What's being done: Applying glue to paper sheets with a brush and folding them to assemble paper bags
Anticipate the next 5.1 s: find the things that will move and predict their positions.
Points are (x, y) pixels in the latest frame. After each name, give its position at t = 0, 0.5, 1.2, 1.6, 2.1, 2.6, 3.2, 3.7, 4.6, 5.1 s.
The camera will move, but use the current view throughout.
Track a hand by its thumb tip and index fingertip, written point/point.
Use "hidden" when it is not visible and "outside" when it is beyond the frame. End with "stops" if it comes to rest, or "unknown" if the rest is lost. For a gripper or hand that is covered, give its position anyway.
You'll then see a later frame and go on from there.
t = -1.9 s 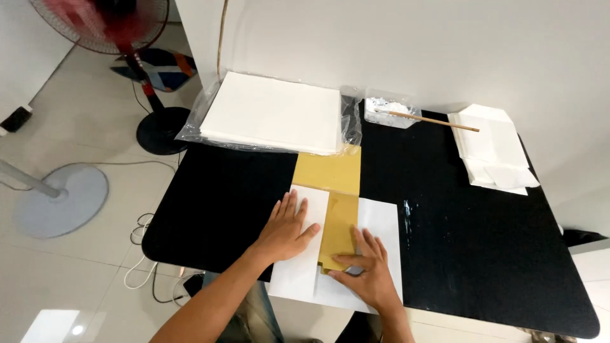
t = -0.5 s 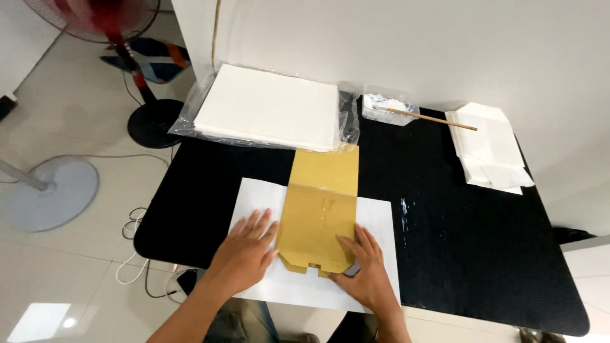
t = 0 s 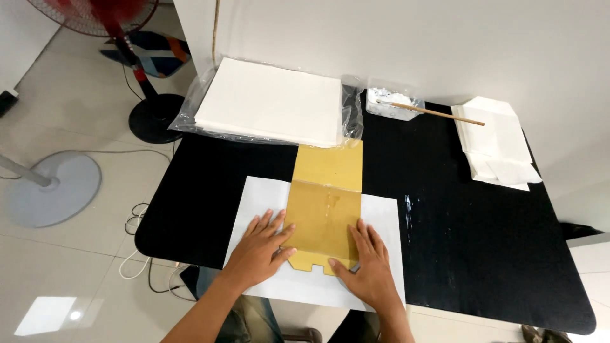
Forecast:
white paper sheet: (317, 241) (316, 241) (317, 240) (316, 240) (317, 240) (321, 241) (325, 241) (336, 243) stops
left hand: (293, 251)/(294, 225) (292, 255)/(294, 228) (292, 257)/(292, 229) (293, 257)/(291, 230) (292, 256)/(290, 227) (285, 244)/(262, 207) (285, 198)/(270, 219) (304, 236)/(300, 201) (310, 221)/(302, 187) (314, 223)/(301, 188)
right hand: (331, 261)/(351, 226) (330, 260)/(356, 222) (331, 261)/(353, 219) (328, 259)/(353, 219) (325, 258)/(354, 219) (324, 258)/(354, 219) (324, 257)/(354, 219) (324, 257)/(352, 219) (331, 271)/(331, 259) (329, 278)/(329, 266)

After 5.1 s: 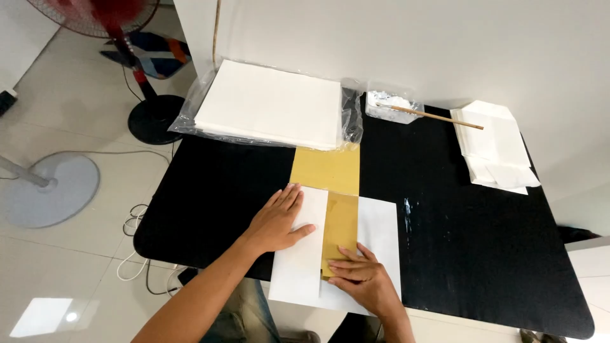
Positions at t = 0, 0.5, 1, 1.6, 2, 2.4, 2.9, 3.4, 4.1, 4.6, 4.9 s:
white paper sheet: (336, 248) (336, 249) (335, 247) (337, 247) (335, 245) (338, 244) (338, 240) stops
left hand: (314, 226)/(301, 191) (318, 230)/(309, 192) (325, 230)/(313, 192) (334, 259)/(315, 205) (326, 263)/(317, 213) (310, 308)/(313, 242) (290, 342)/(301, 284) (298, 219)/(301, 196) (296, 252)/(300, 219) (281, 311)/(287, 255) (272, 319)/(283, 276)
right hand: (329, 282)/(329, 269) (330, 283)/(331, 262) (330, 281)/(339, 246) (321, 219)/(338, 224) (319, 212)/(345, 218) (320, 210)/(345, 215) (320, 207)/(349, 208) (322, 207)/(341, 212) (325, 207)/(341, 211) (321, 205)/(350, 208) (321, 205)/(350, 208)

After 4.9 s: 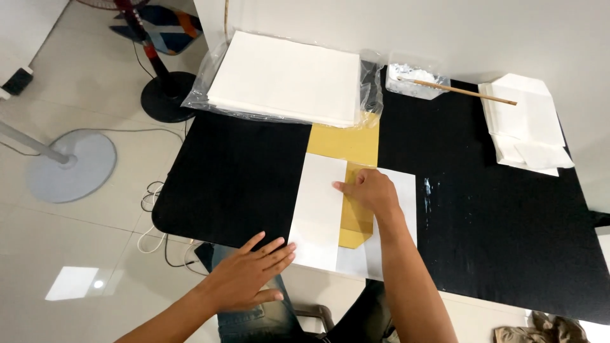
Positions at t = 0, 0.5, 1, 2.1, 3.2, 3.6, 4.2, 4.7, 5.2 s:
white paper sheet: (352, 216) (350, 216) (355, 215) (336, 214) stops
left hand: (285, 296)/(296, 255) (330, 209)/(327, 181) (333, 211)/(329, 181) (334, 203)/(334, 170) (344, 221)/(344, 176) (341, 224)/(340, 165) (344, 223)/(343, 162) (341, 223)/(342, 161) (343, 222)/(345, 169)
right hand: (334, 184)/(365, 188) (367, 180)/(370, 175) (384, 172)/(399, 179) (348, 189)/(352, 201) (358, 216)/(360, 204) (354, 253)/(364, 225) (359, 293)/(368, 263) (379, 238)/(380, 215) (378, 190)/(374, 178)

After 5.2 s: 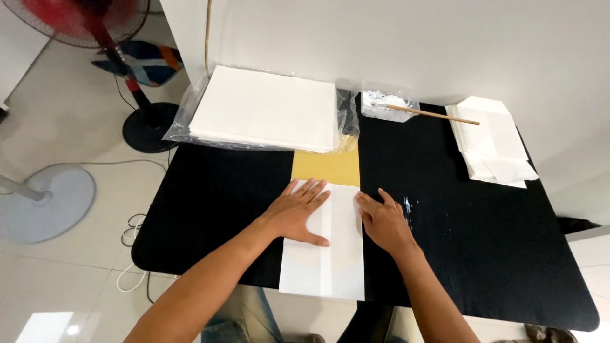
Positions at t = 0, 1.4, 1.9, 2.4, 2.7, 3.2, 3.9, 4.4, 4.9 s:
white paper sheet: (323, 239) (318, 237) (338, 237) (337, 237) (340, 238) (332, 240) (325, 255) (331, 237) (331, 237)
wooden glue brush: (427, 113) (427, 113) (427, 113) (427, 113) (427, 113) (427, 113) (427, 113) (427, 113) (431, 96)
left hand: (329, 246)/(328, 193) (330, 221)/(325, 180) (331, 227)/(324, 182) (329, 236)/(329, 188) (331, 238)/(327, 192) (353, 239)/(359, 199) (383, 241)/(389, 224) (384, 236)/(394, 222) (378, 218)/(388, 213)
right hand: (362, 212)/(357, 200) (338, 295)/(338, 284) (399, 285)/(410, 267) (387, 249)/(383, 246) (384, 238)/(385, 238) (381, 244)/(390, 229) (455, 156)/(456, 155) (441, 99)/(442, 104) (426, 86)/(422, 89)

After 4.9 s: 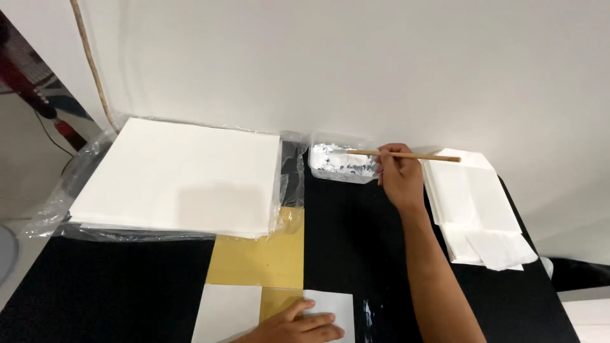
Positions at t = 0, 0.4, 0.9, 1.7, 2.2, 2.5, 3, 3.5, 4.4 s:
wooden glue brush: (396, 154) (387, 158) (382, 160) (446, 159) outside outside outside outside outside
left hand: outside/(339, 334) outside/(341, 336) (320, 340)/(341, 332) outside outside outside/(331, 338) outside/(332, 331) outside/(333, 329) outside/(330, 331)
right hand: (385, 150)/(380, 153) (375, 154)/(370, 158) (370, 157)/(366, 160) (443, 148)/(425, 162) outside outside outside outside outside

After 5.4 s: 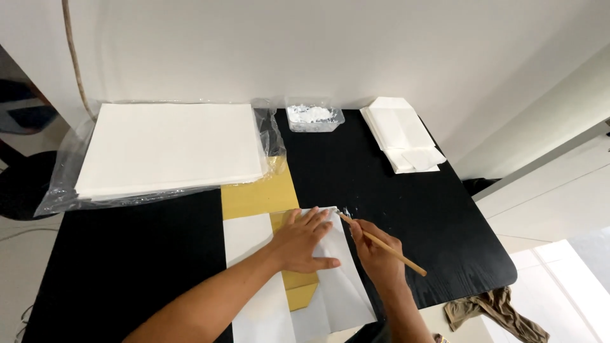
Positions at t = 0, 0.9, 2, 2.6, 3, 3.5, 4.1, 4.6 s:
wooden glue brush: (379, 242) (407, 267) (419, 309) outside (480, 334) (405, 144) (328, 85) (327, 85)
left hand: (340, 263)/(332, 222) (340, 265)/(330, 221) (338, 258)/(330, 222) (338, 259)/(329, 222) (339, 257)/(330, 221) (338, 257)/(331, 222) (338, 250)/(330, 221) (338, 250)/(329, 221)
right hand: (353, 228)/(351, 223) (378, 248)/(378, 234) (389, 298)/(376, 297) outside (430, 311)/(415, 299) (377, 136)/(374, 134) (314, 95)/(316, 100) (312, 93)/(313, 99)

